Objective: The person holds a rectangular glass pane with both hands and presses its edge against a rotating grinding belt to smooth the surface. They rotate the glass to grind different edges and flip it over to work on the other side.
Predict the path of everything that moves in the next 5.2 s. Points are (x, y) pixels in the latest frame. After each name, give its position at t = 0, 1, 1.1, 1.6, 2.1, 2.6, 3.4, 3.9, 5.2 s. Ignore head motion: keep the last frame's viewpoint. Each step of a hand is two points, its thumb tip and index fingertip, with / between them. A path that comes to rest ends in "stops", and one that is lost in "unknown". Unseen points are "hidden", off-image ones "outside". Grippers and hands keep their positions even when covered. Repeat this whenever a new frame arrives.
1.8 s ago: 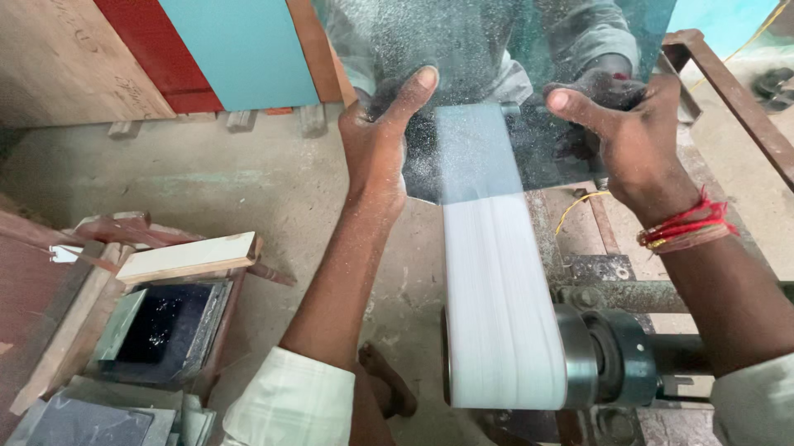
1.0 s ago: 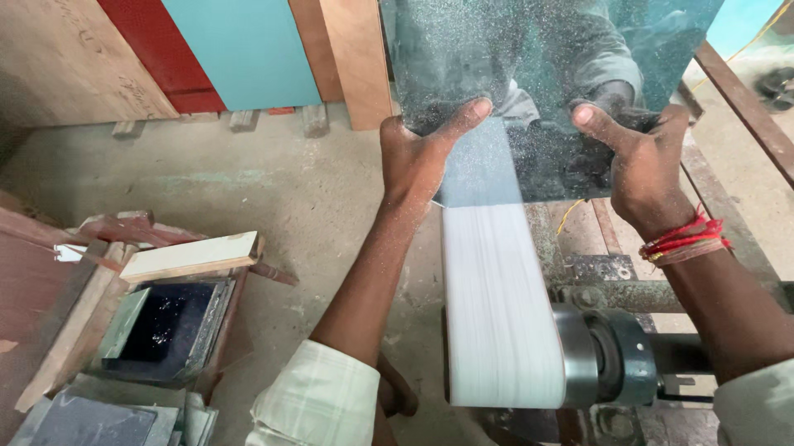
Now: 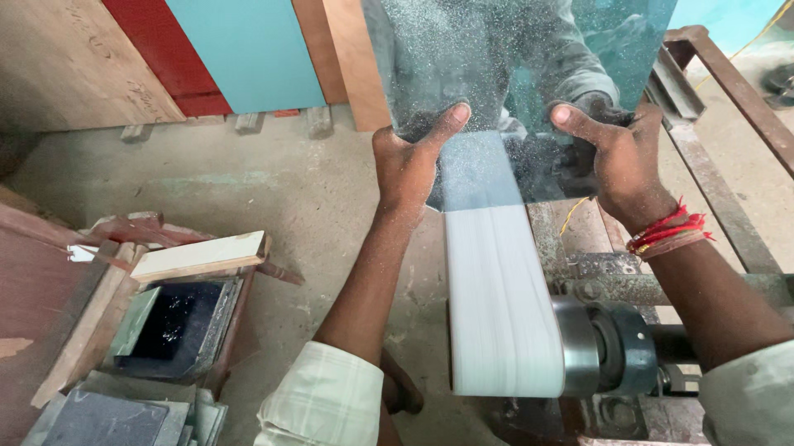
rectangular tinted glass pane: (515, 90) (526, 89) (527, 89) (528, 92) (519, 93) (518, 95) (527, 96) stops
right hand: (557, 115)/(570, 103) (567, 117)/(574, 101) (568, 115)/(577, 101) (567, 113)/(577, 110) (558, 115)/(566, 105) (560, 116)/(566, 109) (568, 123)/(584, 120) (567, 122)/(589, 116) (574, 125)/(597, 101)

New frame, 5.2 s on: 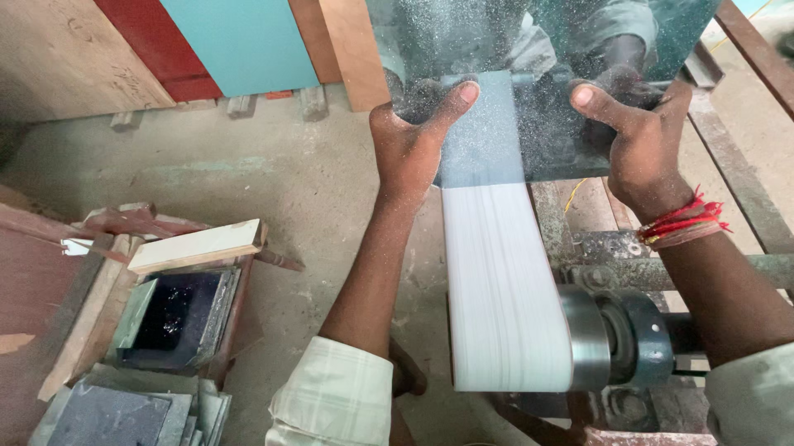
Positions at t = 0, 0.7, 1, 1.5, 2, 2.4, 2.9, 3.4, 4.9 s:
rectangular tinted glass pane: (533, 77) (539, 76) (541, 77) (532, 77) (528, 78) (536, 78) (549, 79) (523, 78) (443, 65)
left hand: (470, 94)/(463, 91) (472, 96)/(463, 91) (478, 98)/(470, 94) (472, 91)/(463, 84) (470, 91)/(458, 83) (474, 91)/(465, 88) (487, 87)/(480, 84) (466, 85)/(455, 80) (398, 80)/(382, 66)
right hand: (585, 104)/(609, 78) (585, 98)/(630, 78) (586, 98)/(610, 81) (578, 94)/(591, 78) (580, 89)/(613, 73) (581, 90)/(598, 71) (594, 90)/(610, 62) (565, 104)/(583, 115) (499, 103)/(503, 108)

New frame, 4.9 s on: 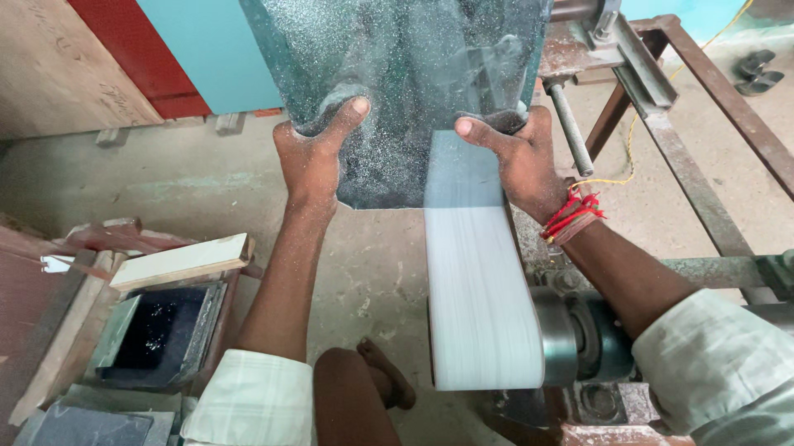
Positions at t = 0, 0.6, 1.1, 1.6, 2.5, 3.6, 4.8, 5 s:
left hand: (362, 107)/(348, 92) (354, 108)/(339, 95) (354, 112)/(321, 100) (357, 111)/(343, 101) (358, 110)/(335, 98) (357, 108)/(342, 95) (362, 107)/(318, 78) (359, 106)/(324, 79)
right hand: (458, 127)/(464, 131) (455, 127)/(462, 128) (455, 132)/(461, 124) (462, 128)/(469, 106) (460, 128)/(465, 117) (463, 124)/(468, 109) (468, 120)/(485, 103) (468, 121)/(481, 102)

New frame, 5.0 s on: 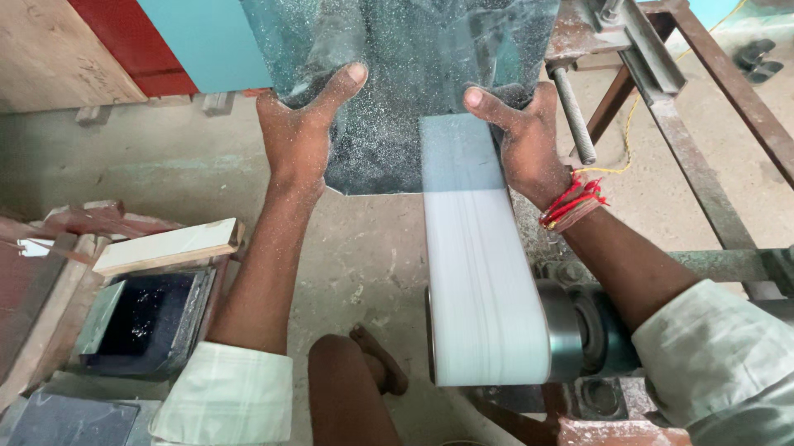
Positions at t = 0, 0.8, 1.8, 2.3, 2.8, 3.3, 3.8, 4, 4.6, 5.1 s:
rectangular tinted glass pane: (409, 79) (424, 76) (447, 71) (457, 67) (469, 65) (482, 63) (493, 62) (497, 61) (503, 57) (509, 58)
left hand: (358, 78)/(320, 50) (375, 81)/(354, 73) (394, 81)/(375, 76) (398, 80)/(385, 82) (407, 80)/(395, 73) (419, 82)/(410, 90) (428, 79)/(419, 91) (431, 78)/(423, 93) (436, 74)/(428, 92) (443, 76)/(433, 93)
right hand: (473, 98)/(487, 79) (486, 93)/(502, 100) (500, 99)/(504, 107) (512, 98)/(518, 106) (524, 100)/(535, 107) (537, 94)/(553, 91) (538, 96)/(550, 66) (544, 96)/(551, 72) (552, 94)/(555, 69) (553, 94)/(562, 79)

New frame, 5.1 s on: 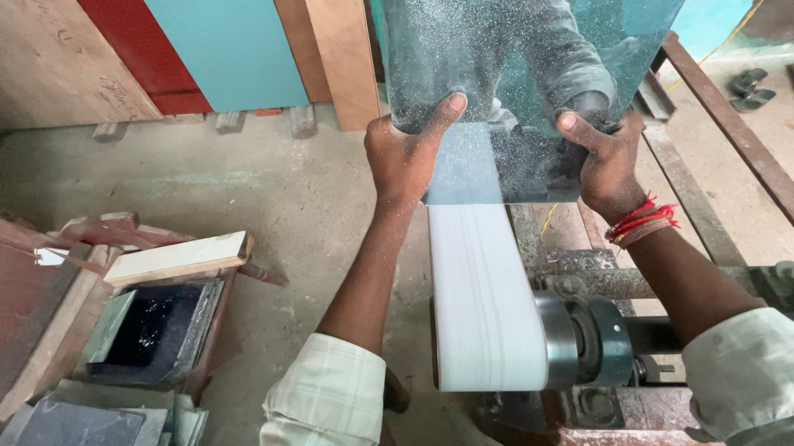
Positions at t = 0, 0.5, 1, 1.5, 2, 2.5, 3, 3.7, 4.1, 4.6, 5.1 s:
rectangular tinted glass pane: (520, 88) (530, 88) (512, 89) (477, 84) (462, 82) (445, 86) (436, 91) (431, 93) stops
left hand: (459, 102)/(449, 117) (467, 100)/(454, 104) (451, 102)/(444, 105) (421, 102)/(409, 99) (412, 97)/(399, 110) (398, 98)/(383, 100) (391, 102)/(379, 100) (383, 100)/(370, 93) (381, 99)/(369, 97) (377, 96)/(361, 88) (377, 96)/(360, 90)
right hand: (560, 121)/(567, 108) (572, 121)/(574, 97) (557, 121)/(560, 108) (528, 115)/(540, 117) (517, 108)/(546, 110) (504, 104)/(527, 93) (494, 113)/(500, 116) (490, 114)/(494, 107) (487, 113)/(496, 110) (489, 113)/(490, 109) (491, 110)/(499, 131)

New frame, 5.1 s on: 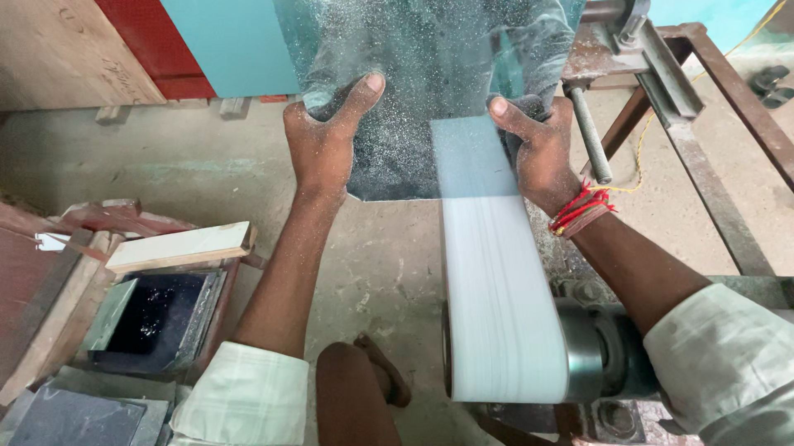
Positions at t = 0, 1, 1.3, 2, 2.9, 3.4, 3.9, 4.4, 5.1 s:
rectangular tinted glass pane: (429, 82) (438, 82) (445, 81) (471, 82) (503, 82) (512, 81) (531, 82) (511, 84) (452, 96)
left hand: (376, 88)/(361, 81) (378, 87)/(337, 85) (389, 86)/(352, 75) (410, 92)/(387, 82) (440, 96)/(430, 95) (450, 92)/(440, 90) (467, 94)/(457, 99) (451, 89)/(442, 100) (398, 96)/(391, 104)
right hand: (495, 105)/(504, 127) (502, 109)/(515, 129) (513, 109)/(522, 117) (534, 112)/(553, 108) (555, 126)/(559, 108) (567, 113)/(582, 90) (589, 106)/(601, 88) (570, 107)/(576, 68) (515, 109)/(529, 124)

